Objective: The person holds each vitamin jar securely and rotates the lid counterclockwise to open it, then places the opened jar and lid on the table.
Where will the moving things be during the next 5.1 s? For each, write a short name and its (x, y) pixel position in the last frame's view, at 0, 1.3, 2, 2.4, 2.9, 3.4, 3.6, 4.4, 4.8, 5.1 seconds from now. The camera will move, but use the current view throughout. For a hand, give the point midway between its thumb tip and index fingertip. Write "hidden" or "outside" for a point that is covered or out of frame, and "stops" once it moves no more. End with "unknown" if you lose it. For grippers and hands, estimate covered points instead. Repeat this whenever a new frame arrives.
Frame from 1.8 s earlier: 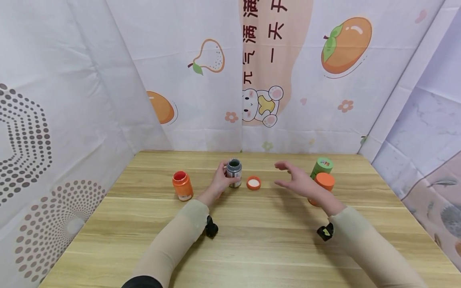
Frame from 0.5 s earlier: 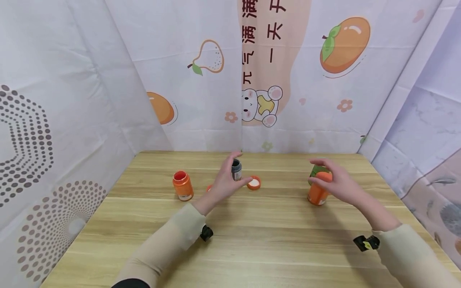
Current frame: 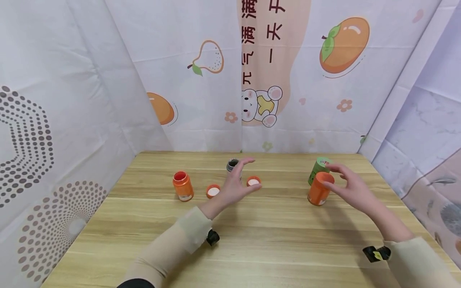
large orange vitamin jar: (319, 192) (319, 192) (319, 192) (319, 191) (320, 191) (319, 193) (317, 193) (300, 189) (287, 185) (276, 185)
large orange jar lid: (325, 179) (325, 179) (325, 179) (324, 180) (325, 180) (324, 181) (321, 182) (307, 175) (297, 174) (286, 174)
left hand: (258, 173) (287, 185) (311, 185) (320, 188) (323, 189) (322, 190) (320, 190) (303, 184) (289, 183) (279, 182)
right hand: (325, 177) (334, 181) (342, 180) (348, 180) (350, 180) (349, 180) (348, 179) (336, 176) (322, 173) (308, 170)

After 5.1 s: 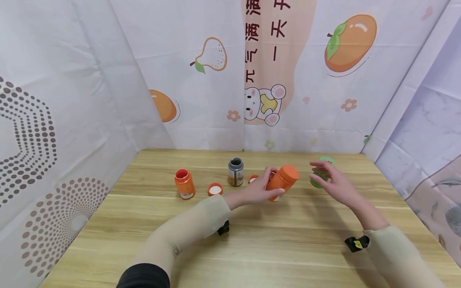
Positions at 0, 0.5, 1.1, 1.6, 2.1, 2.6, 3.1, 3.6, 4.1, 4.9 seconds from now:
large orange vitamin jar: (279, 185) (267, 182) (259, 179) (257, 182) (257, 185) (259, 186) (259, 187) (260, 188) stops
large orange jar lid: (290, 174) (277, 172) (273, 171) (272, 175) (273, 179) (274, 179) (275, 181) (275, 182) (277, 186) (275, 187)
left hand: (281, 182) (269, 181) (262, 182) (260, 184) (261, 189) (262, 191) stops
right hand: (311, 170) (294, 167) (283, 168) (275, 172) (271, 179) (272, 182) (273, 184) (273, 184) (275, 188) (273, 180)

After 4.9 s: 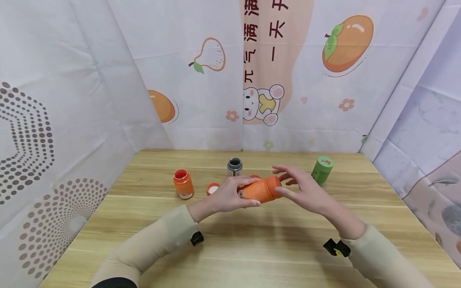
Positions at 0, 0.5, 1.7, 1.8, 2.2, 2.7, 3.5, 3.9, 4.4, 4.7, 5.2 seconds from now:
right hand: (272, 180) (270, 188) (270, 185) (270, 186) (270, 187) (270, 189) (270, 188) (269, 189) (269, 188) (272, 181) (268, 188)

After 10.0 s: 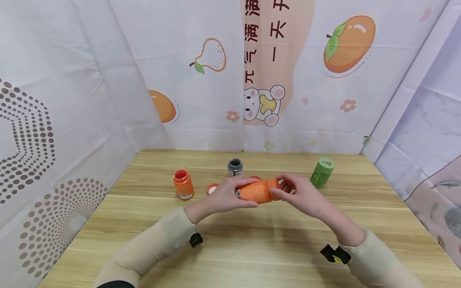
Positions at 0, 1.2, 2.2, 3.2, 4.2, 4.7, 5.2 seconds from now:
right hand: (271, 190) (271, 186) (270, 190) (271, 185) (273, 189) (272, 179) (270, 186)

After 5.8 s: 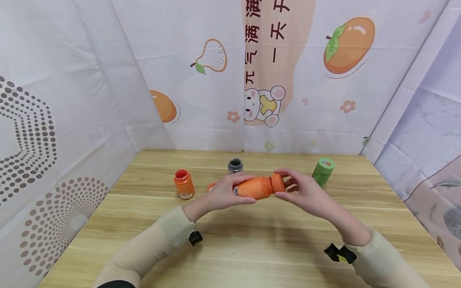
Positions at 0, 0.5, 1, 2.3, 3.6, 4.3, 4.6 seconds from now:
large orange vitamin jar: (254, 188) (254, 188) (254, 187) (262, 181) (273, 173) stops
large orange jar lid: (278, 183) (282, 183) (288, 182) (299, 181) (298, 175) (295, 180) (293, 185)
left hand: (256, 191) (254, 190) (254, 190) (263, 183) (274, 174) stops
right hand: (273, 186) (277, 185) (283, 184) (297, 184) (296, 175) (294, 181) (294, 184)

